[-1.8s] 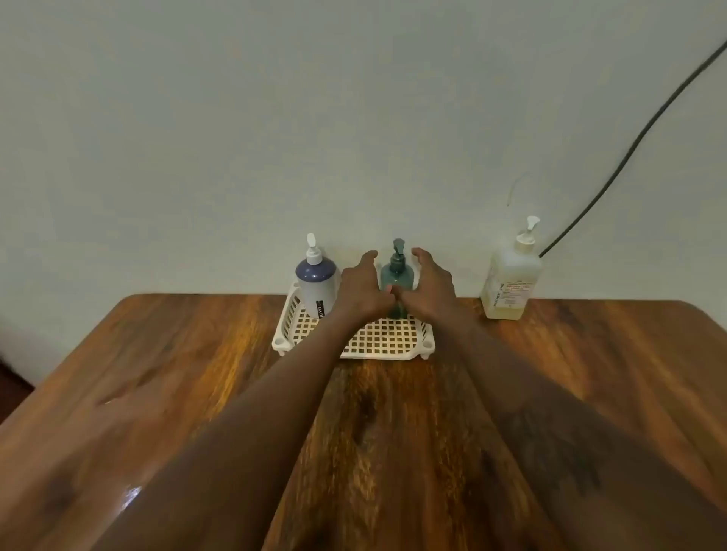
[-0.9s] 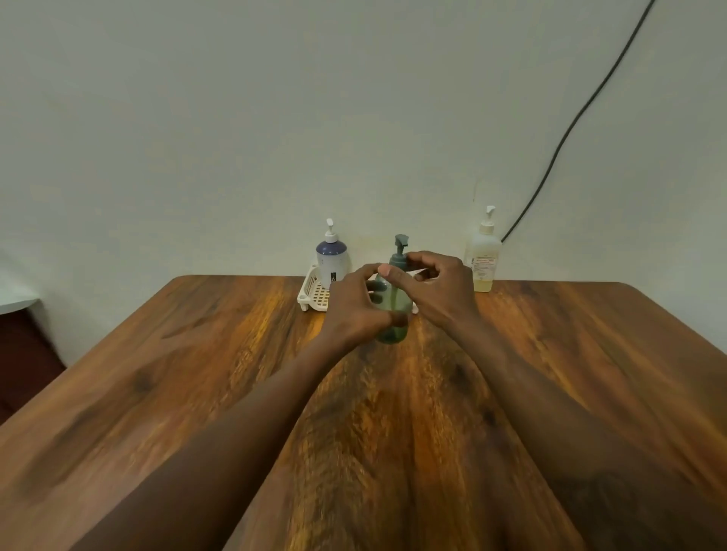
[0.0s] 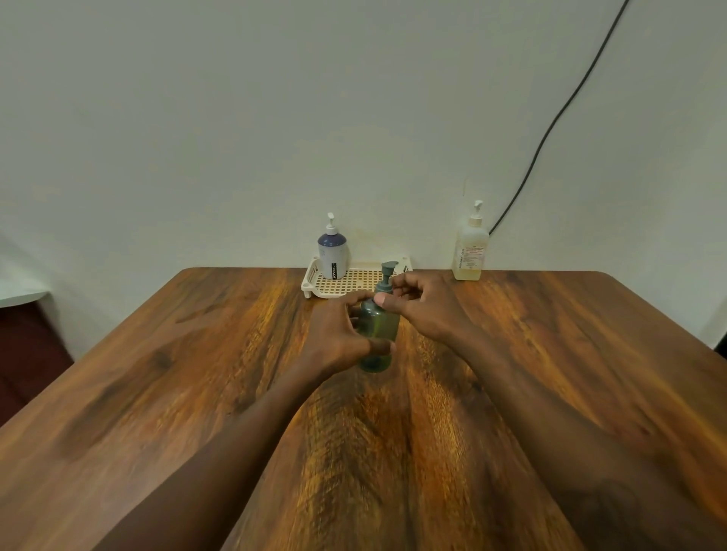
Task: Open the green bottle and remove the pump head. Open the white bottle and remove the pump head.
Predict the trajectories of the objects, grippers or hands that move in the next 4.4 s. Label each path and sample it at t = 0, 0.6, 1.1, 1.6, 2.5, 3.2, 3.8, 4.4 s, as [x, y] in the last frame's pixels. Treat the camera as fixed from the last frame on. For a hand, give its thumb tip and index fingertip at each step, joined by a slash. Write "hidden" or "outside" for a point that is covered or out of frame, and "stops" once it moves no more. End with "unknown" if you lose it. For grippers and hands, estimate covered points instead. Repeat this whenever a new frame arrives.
green bottle: [378, 334] [376, 338] [361, 353] [335, 348] [331, 341] stops
green pump head: [385, 281] [382, 287] [379, 280] [414, 268] [385, 375] stops
white bottle: [469, 253] [469, 253] [469, 253] [469, 253] [469, 253] [469, 253] [470, 254] [474, 267]
white pump head: [476, 216] [476, 216] [476, 216] [476, 216] [476, 216] [476, 216] [476, 216] [485, 234]
left hand: [394, 345]/[372, 291] [393, 349]/[371, 296] [367, 362]/[368, 320] [343, 360]/[333, 313] [379, 324]/[353, 271] [480, 261]/[453, 226] [475, 232]/[458, 230] [486, 260]/[480, 251]
right hand: [377, 297]/[384, 287] [378, 300]/[379, 289] [384, 290]/[375, 274] [414, 283]/[415, 264] [396, 379]/[374, 359] [459, 273]/[472, 259] [477, 241]/[488, 240] [463, 269]/[479, 250]

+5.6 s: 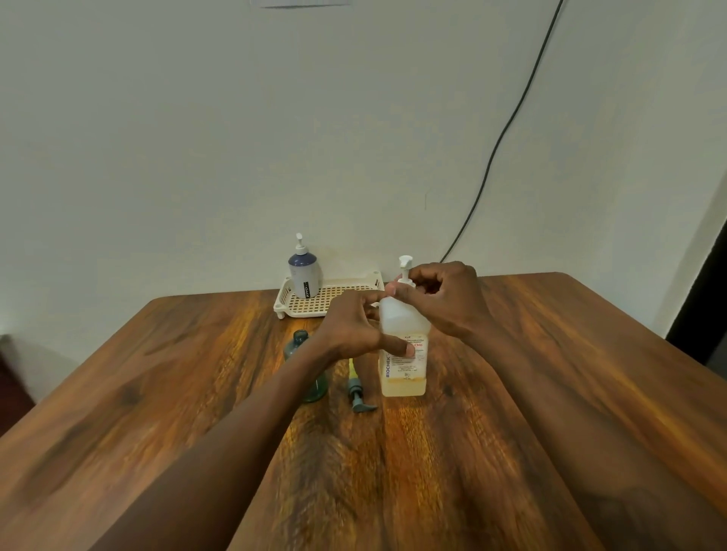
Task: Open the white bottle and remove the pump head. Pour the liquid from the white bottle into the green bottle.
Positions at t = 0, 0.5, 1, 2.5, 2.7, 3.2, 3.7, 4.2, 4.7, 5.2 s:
green bottle: [304, 366] [304, 366] [304, 366] [304, 366] [304, 366] [304, 366] [304, 366] [304, 366] [309, 365] [311, 340]
white bottle: [404, 347] [403, 343] [398, 345] [401, 348] [393, 352] [388, 348] [388, 349] [387, 349] [386, 348] [374, 321]
white pump head: [406, 276] [401, 273] [399, 280] [417, 268] [433, 242] [432, 291] [434, 378] [427, 385] stops
left hand: [410, 347]/[393, 302] [409, 345]/[395, 308] [406, 350]/[389, 309] [406, 356]/[389, 308] [399, 361]/[381, 312] [393, 361]/[371, 311] [387, 353]/[373, 303] [341, 342]/[318, 301] [334, 377]/[303, 320] [337, 354]/[297, 310]
right hand: [390, 285]/[400, 284] [379, 289]/[405, 281] [382, 295]/[388, 269] [397, 279]/[408, 263] [416, 248]/[424, 231] [424, 296]/[424, 273] [437, 380]/[419, 371] [405, 334]/[410, 299] [368, 353]/[387, 309] [348, 334]/[371, 283]

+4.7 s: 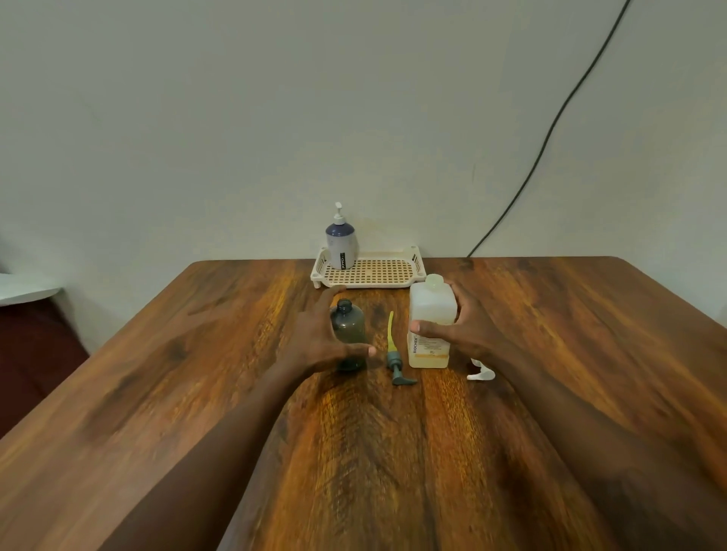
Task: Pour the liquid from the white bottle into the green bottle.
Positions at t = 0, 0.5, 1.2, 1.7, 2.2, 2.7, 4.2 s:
green bottle: [349, 335] [352, 311] [353, 309] [357, 311] [360, 316] [363, 317] [365, 322]
white bottle: [431, 323] [422, 294] [429, 270] [430, 270] [436, 273] [439, 271] [446, 269]
left hand: [377, 348]/[344, 289] [383, 325]/[342, 279] [387, 322]/[346, 272] [389, 324]/[351, 275] [391, 330]/[353, 279] [393, 331]/[356, 282] [393, 337]/[358, 287]
right hand: [413, 326]/[432, 283] [394, 306]/[421, 254] [404, 289]/[415, 236] [415, 292]/[413, 237] [421, 294]/[411, 240] [423, 295]/[414, 241] [429, 295]/[417, 239]

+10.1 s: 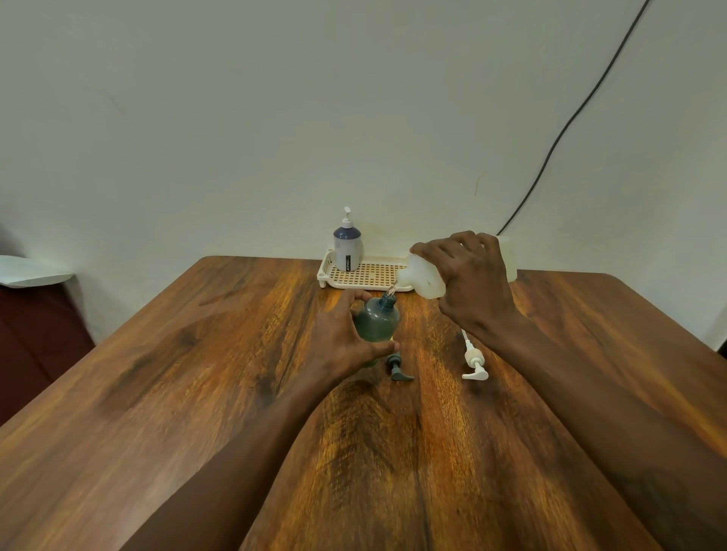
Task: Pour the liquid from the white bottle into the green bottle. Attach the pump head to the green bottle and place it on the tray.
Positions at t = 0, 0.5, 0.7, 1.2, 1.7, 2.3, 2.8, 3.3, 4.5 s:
green bottle: [376, 323] [376, 324] [376, 325] [375, 325] [375, 325] [372, 324] [366, 319] [367, 322] [325, 330]
green pump head: [394, 361] [394, 361] [394, 361] [394, 361] [394, 361] [394, 361] [394, 361] [394, 361] [364, 287]
white bottle: [456, 267] [455, 267] [455, 268] [455, 268] [455, 268] [430, 283] [427, 312] stops
left hand: [400, 344]/[371, 296] [399, 345]/[371, 296] [400, 345]/[371, 298] [398, 347]/[372, 299] [399, 347]/[370, 300] [397, 338]/[365, 294] [391, 332]/[357, 292] [393, 335]/[358, 294] [350, 343]/[315, 304]
right hand: [440, 296]/[424, 248] [439, 295]/[423, 248] [440, 295]/[423, 248] [440, 295]/[422, 249] [439, 294]/[420, 249] [401, 305]/[420, 254] [407, 313]/[436, 274] [411, 308]/[442, 266] [364, 289]/[357, 273]

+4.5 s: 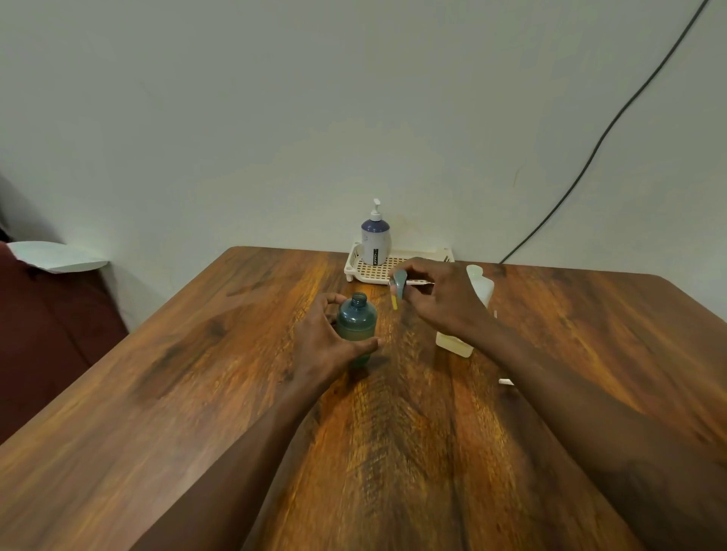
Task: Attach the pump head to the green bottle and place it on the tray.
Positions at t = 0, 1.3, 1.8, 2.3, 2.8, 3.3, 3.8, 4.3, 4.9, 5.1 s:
green bottle: [357, 327] [384, 306] [398, 298] [410, 286] [416, 288] [421, 286] stops
green pump head: [399, 284] [397, 259] [411, 235] [423, 222] [431, 226] [437, 226] [437, 229] stops
left hand: [382, 342]/[347, 299] [416, 317]/[373, 269] [432, 300]/[390, 248] [448, 287]/[404, 238] [453, 292]/[412, 240] [454, 291]/[414, 241] [460, 291]/[418, 241] stops
right hand: [398, 286]/[392, 269] [396, 258]/[397, 223] [397, 251]/[414, 238] [417, 234]/[431, 197] [416, 241]/[442, 193] [415, 242]/[442, 205] [423, 244]/[462, 191] [433, 246]/[438, 208] [428, 247]/[441, 215] [427, 244]/[450, 220]

